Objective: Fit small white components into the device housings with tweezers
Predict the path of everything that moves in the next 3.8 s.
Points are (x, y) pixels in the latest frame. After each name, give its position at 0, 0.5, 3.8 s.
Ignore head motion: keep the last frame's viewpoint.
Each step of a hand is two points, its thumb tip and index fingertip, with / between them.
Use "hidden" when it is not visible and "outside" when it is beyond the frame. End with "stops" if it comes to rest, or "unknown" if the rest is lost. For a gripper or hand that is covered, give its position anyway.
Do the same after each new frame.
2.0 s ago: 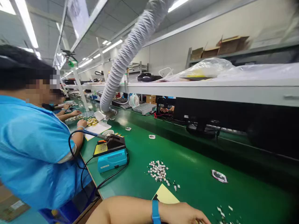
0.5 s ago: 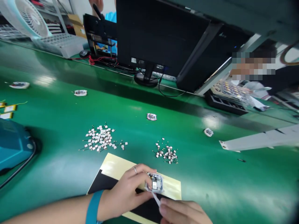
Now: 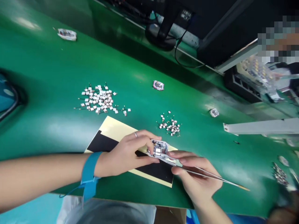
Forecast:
white device housing with circuit board: (159, 149) (160, 155) (159, 158)
left hand: (157, 161)/(151, 156) (157, 166)/(152, 162) (157, 173)/(156, 162)

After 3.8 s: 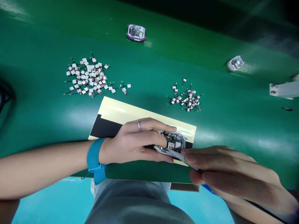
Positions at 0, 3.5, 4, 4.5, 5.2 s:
metal tweezers: hidden hidden hidden (230, 198) (254, 157)
purple-edged device housing: (136, 33) (136, 33) outside (160, 68) (162, 132)
left hand: (170, 161)/(167, 149) outside (100, 18)/(100, 8) (158, 87)/(182, 42) (172, 152)/(179, 126)

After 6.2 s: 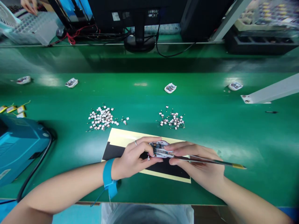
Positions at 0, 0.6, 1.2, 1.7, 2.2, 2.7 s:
metal tweezers: (199, 160) (195, 159) (196, 161) (195, 165) stops
left hand: (160, 160)/(153, 158) (158, 158)/(152, 157) (160, 160)/(154, 152) (161, 160)/(155, 153) (159, 161)/(154, 150) (160, 161)/(156, 151)
right hand: (170, 162)/(172, 157) (168, 162)/(174, 157) (172, 163)/(177, 162) (172, 163)/(172, 164) stops

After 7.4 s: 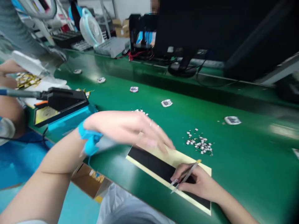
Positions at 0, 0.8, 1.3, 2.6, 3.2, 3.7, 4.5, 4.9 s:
metal tweezers: (186, 176) (195, 168) (221, 154) (234, 166) (235, 167) (237, 171) (237, 180) (236, 177)
white device housing with circuit board: (167, 103) (189, 128) (186, 145) (203, 145) (206, 146) (208, 148) (206, 151) (205, 151)
left hand: (153, 127)/(154, 133) (186, 136)/(189, 116) (186, 158)/(189, 136) (188, 159)/(184, 154) (188, 158)/(185, 154) (189, 161)/(187, 158) (184, 165)/(186, 156) (185, 168)/(188, 153)
right hand: (176, 187)/(175, 181) (187, 184)/(185, 175) (201, 154)/(203, 151) (204, 161)/(214, 157) (204, 164)/(214, 159) (206, 164)/(219, 163) (205, 171)/(215, 167) (204, 171)/(216, 166)

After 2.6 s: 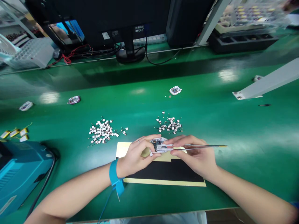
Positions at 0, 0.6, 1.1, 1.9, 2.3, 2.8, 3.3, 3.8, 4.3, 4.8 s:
metal tweezers: (192, 147) (193, 149) (195, 154) (197, 164) (195, 162) (196, 162) (197, 162) (200, 167) (203, 169) (197, 173)
white device housing with circuit board: (159, 145) (160, 146) (161, 149) (161, 152) (160, 153) (160, 154) (160, 155) (160, 156) (159, 153) (158, 157)
left hand: (159, 155)/(153, 154) (158, 155)/(154, 154) (159, 159)/(157, 157) (158, 164)/(156, 155) (159, 167)/(155, 152) (160, 168)/(156, 154) (160, 168)/(156, 159) (159, 170)/(156, 150) (157, 164)/(156, 150) (165, 162)/(158, 149)
right hand: (171, 152)/(175, 148) (171, 157)/(175, 151) (172, 157)/(178, 156) (173, 164)/(175, 165) (172, 166)/(175, 163) (172, 165)/(175, 163) (174, 166)/(177, 165) (175, 168)/(176, 169) (176, 165)/(176, 167) (175, 166)/(173, 171)

